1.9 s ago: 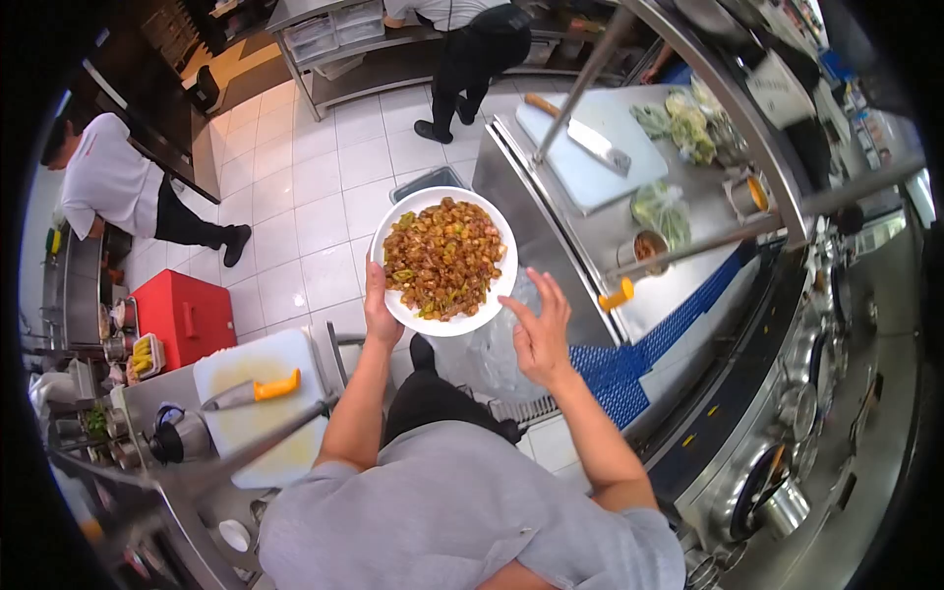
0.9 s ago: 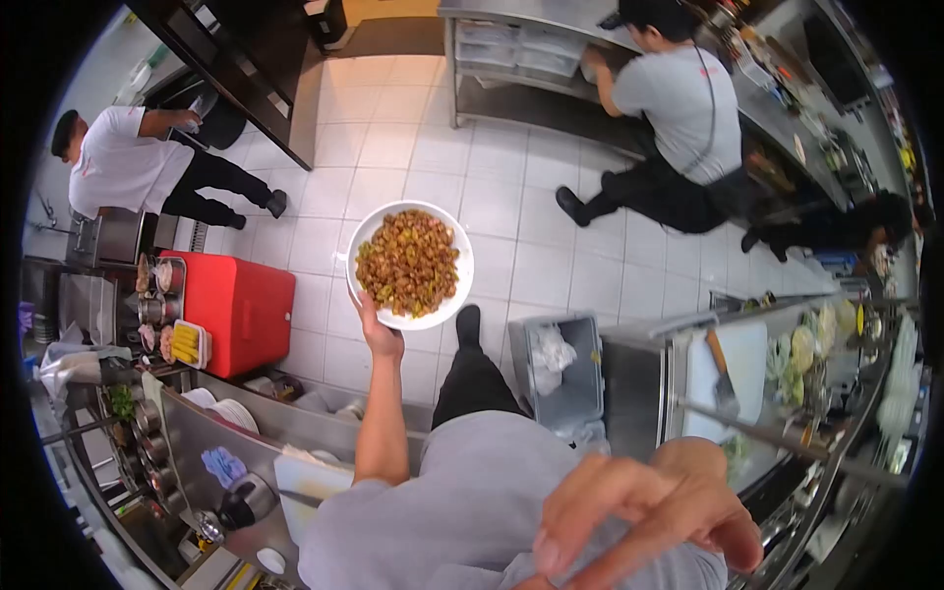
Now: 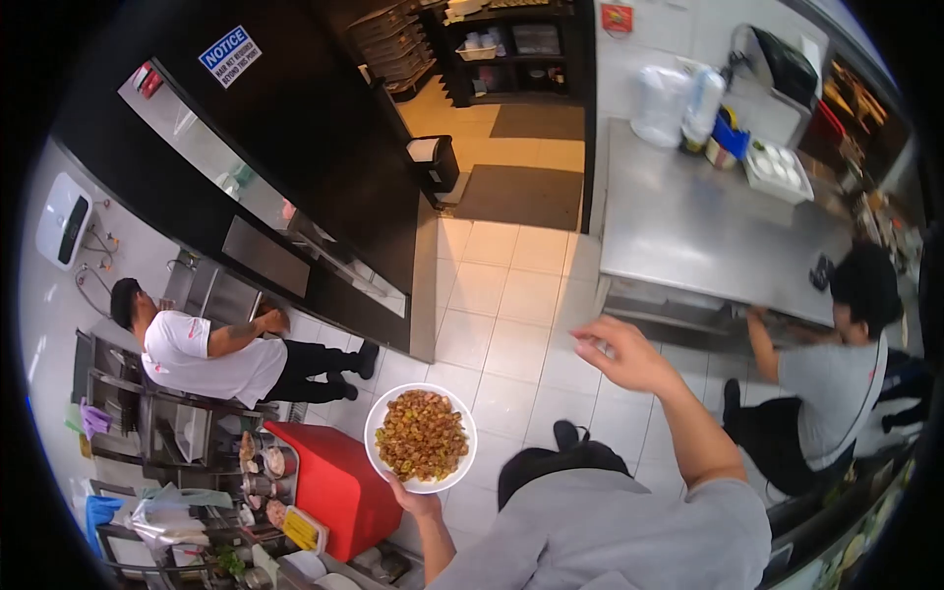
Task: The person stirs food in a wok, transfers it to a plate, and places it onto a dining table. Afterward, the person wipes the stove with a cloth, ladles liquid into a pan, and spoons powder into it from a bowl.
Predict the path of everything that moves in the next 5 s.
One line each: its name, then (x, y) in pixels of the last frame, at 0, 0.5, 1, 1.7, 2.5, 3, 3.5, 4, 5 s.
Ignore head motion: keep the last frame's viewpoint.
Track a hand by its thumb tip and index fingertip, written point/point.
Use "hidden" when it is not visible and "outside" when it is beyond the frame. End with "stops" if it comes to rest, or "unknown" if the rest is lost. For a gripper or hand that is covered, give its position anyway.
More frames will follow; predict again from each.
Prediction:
white plate of stir-fry: (420, 438) (415, 217) (439, 102) (446, 41) (393, 31) (383, 9) (404, 5) outside outside
left hand: (383, 474)/(390, 449) (381, 238)/(391, 236) (413, 103)/(421, 108) (429, 42)/(434, 47) (381, 31)/(383, 36) (371, 6)/(375, 11) (394, 2)/(400, 5) outside outside
right hand: (580, 347)/(577, 336) (567, 245)/(575, 249) (577, 206)/(587, 214) (505, 68)/(508, 74) outside outside outside (451, 3)/(447, 7) outside

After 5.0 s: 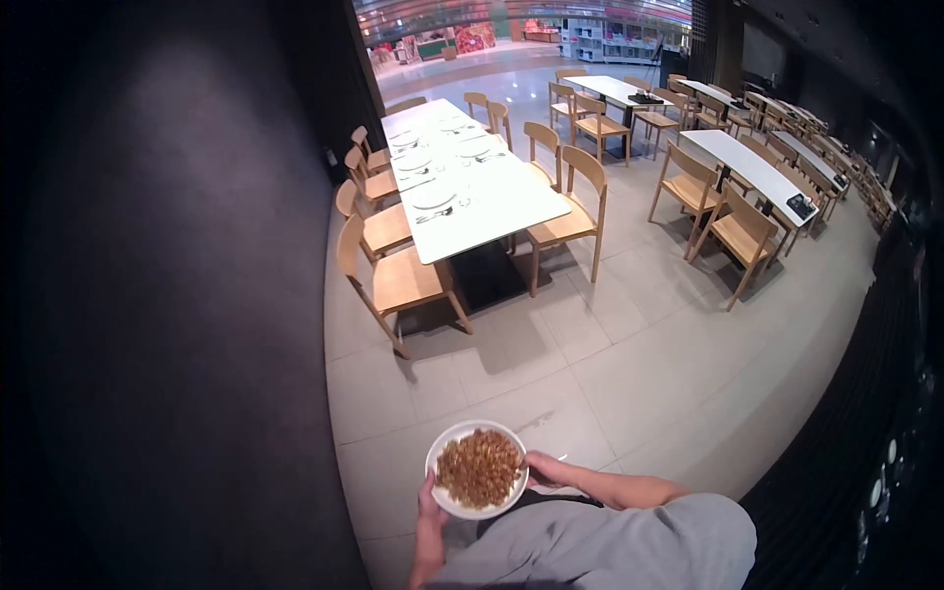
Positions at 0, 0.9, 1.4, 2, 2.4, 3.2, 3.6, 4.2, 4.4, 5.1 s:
white plate of stir-fry: (478, 469) (512, 190) (493, 174) (479, 175) (473, 178) hidden hidden hidden hidden hidden
left hand: (429, 469)/(449, 463) (443, 344)/(443, 356) (432, 305)/(431, 316) (514, 314)/(520, 325) (538, 346)/(541, 361) (571, 503)/(571, 506) outside/(638, 588) unknown
right hand: (520, 464)/(504, 467) (524, 200)/(520, 202) (505, 181)/(500, 184) (491, 178)/(489, 184) (499, 215)/(502, 215) (368, 422)/(373, 420) outside unknown

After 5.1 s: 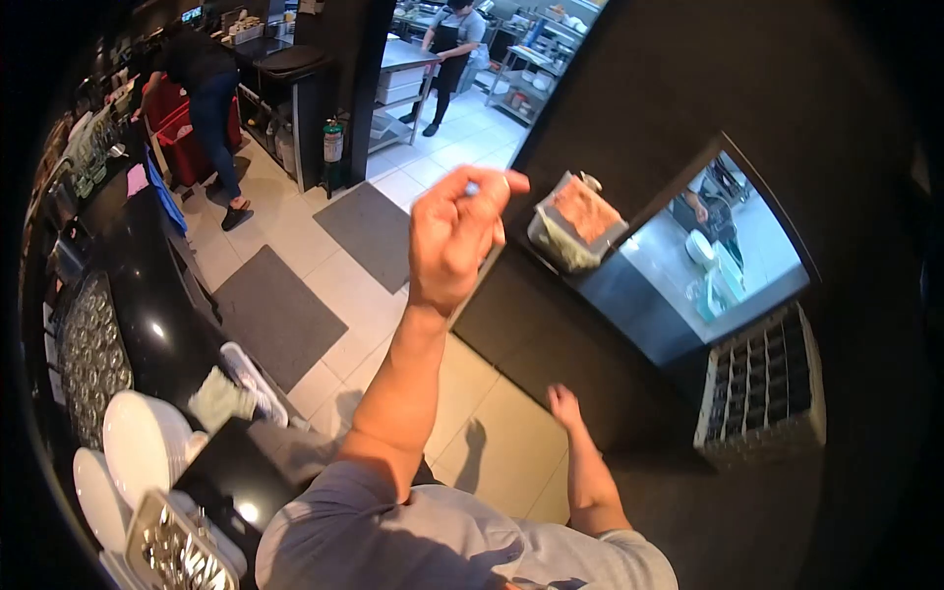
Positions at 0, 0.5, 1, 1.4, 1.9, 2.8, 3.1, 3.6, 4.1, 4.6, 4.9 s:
left hand: (499, 186)/(520, 191) (416, 210)/(413, 206) (340, 216)/(340, 222) (375, 111)/(374, 115) (444, 89)/(443, 93) (514, 68)/(511, 71) (479, 64)/(477, 66) (504, 28)/(503, 29) (530, 26)/(531, 26) stops
right hand: (551, 395)/(552, 397) (487, 339)/(488, 342) (457, 133)/(456, 139) (451, 156)/(452, 165) (487, 131)/(489, 138) (519, 94)/(520, 100) (531, 76)/(532, 80) (526, 35)/(527, 36) (521, 39)/(521, 41) (556, 59)/(560, 61) (563, 64)/(566, 65)

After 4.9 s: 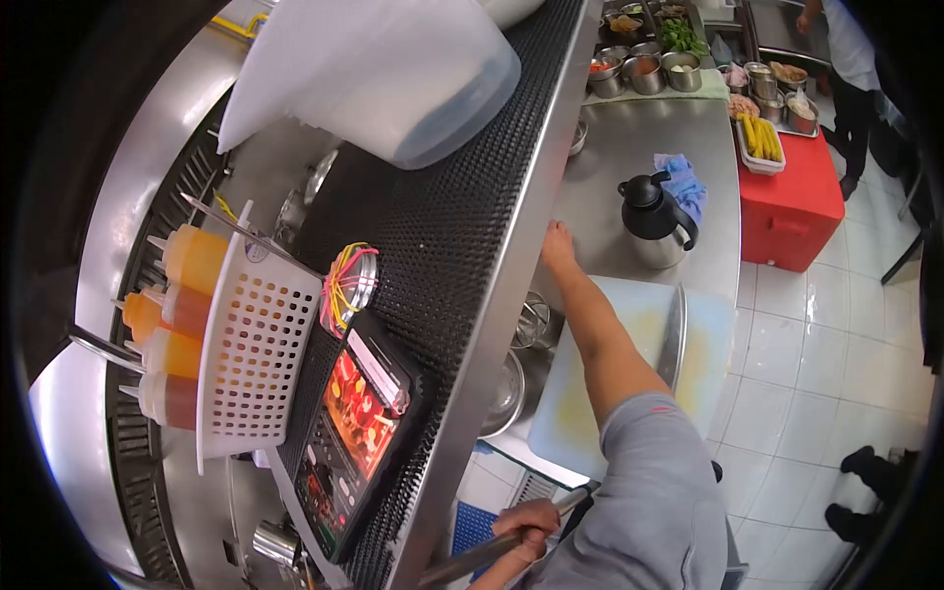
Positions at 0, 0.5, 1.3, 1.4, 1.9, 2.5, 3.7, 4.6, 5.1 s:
small white bowl: (562, 278) (593, 339) (333, 468) (312, 456) (301, 426) (296, 374) (292, 319) (284, 322) (281, 327)
metal serving spoon with wooden handle: hidden hidden (331, 301) (331, 301) (331, 301) (320, 287) (287, 289) (259, 304) (260, 304)
left hand: (535, 531)/(547, 524) (551, 533)/(544, 529) (326, 463)/(347, 458) (306, 456)/(322, 446) (296, 437)/(309, 430) (292, 386)/(305, 386) (287, 323)/(296, 323) (279, 330)/(287, 324) (277, 336)/(285, 329)
right hand: (541, 243)/(538, 228) (611, 360)/(614, 349) (347, 484)/(341, 476) (325, 465)/(317, 458) (300, 318)/(298, 311) (321, 279)/(322, 274) (282, 284)/(286, 281) (248, 296)/(248, 291) (248, 295)/(250, 289)

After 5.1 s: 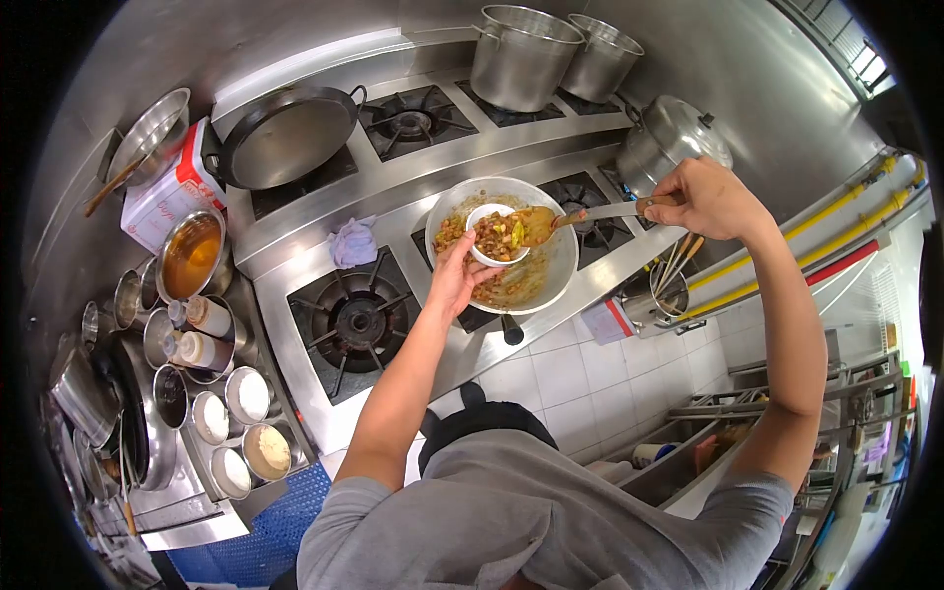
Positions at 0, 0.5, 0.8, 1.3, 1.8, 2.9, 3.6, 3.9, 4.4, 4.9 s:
small white bowl: (497, 236) (488, 237) (479, 234) (480, 235) (452, 270) (586, 517) (651, 480) (654, 488) hidden hidden
metal serving spoon with wooden handle: (594, 212) (589, 217) (588, 224) (582, 233) (576, 223) (557, 280) stops
left hand: (469, 232)/(485, 230) (454, 235)/(472, 233) (447, 234)/(464, 231) (452, 241)/(462, 234) (441, 293)/(432, 279) (601, 517)/(588, 520) (654, 475)/(649, 475) (656, 480)/(651, 480) (605, 472)/(594, 477) (557, 462)/(541, 457)
right hand: (657, 214)/(667, 211) (657, 227)/(658, 212) (659, 243)/(663, 230) (644, 258)/(644, 237) (626, 238)/(622, 230) (620, 409)/(609, 411) (619, 395)/(612, 397) (620, 399)/(614, 402) (630, 445)/(622, 445) (595, 287)/(595, 276)

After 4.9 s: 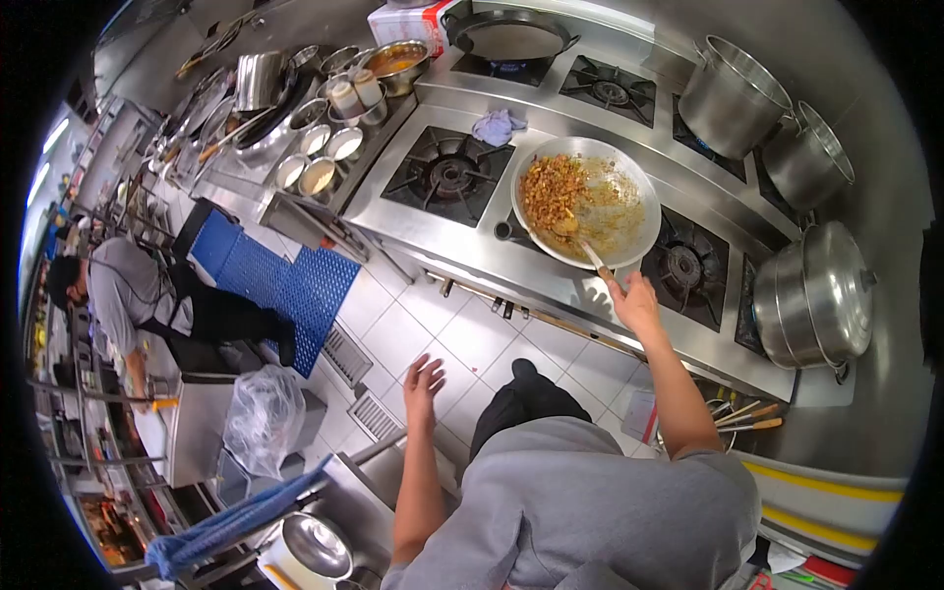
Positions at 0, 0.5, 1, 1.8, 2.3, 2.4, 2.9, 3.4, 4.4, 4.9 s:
metal serving spoon with wooden handle: (592, 255) (598, 248) (526, 249) (447, 211) stops
silver wok with black handle: (586, 204) (584, 203) (508, 200) (433, 164) (442, 150) stops
lavender wiping cloth: (497, 127) (497, 127) (497, 127) (495, 122) (655, 166) (635, 156) (566, 106) (703, 168) (568, 112) (620, 124)
left hand: (427, 366)/(428, 356) (512, 216)/(531, 234) (432, 244)/(448, 248) (342, 203)/(385, 210) (371, 194)/(405, 200) (371, 195)/(406, 199) (379, 197)/(410, 203) (364, 208)/(386, 220) (374, 349)/(386, 355) (410, 393)/(421, 404)
right hand: (612, 280)/(625, 277) (622, 279)/(629, 272) (548, 264)/(558, 263) (494, 129)/(489, 127) (658, 174)/(654, 163) (635, 160)/(632, 149) (569, 112)/(566, 94) (700, 173)/(702, 159) (575, 121)/(560, 110) (613, 132)/(612, 119)

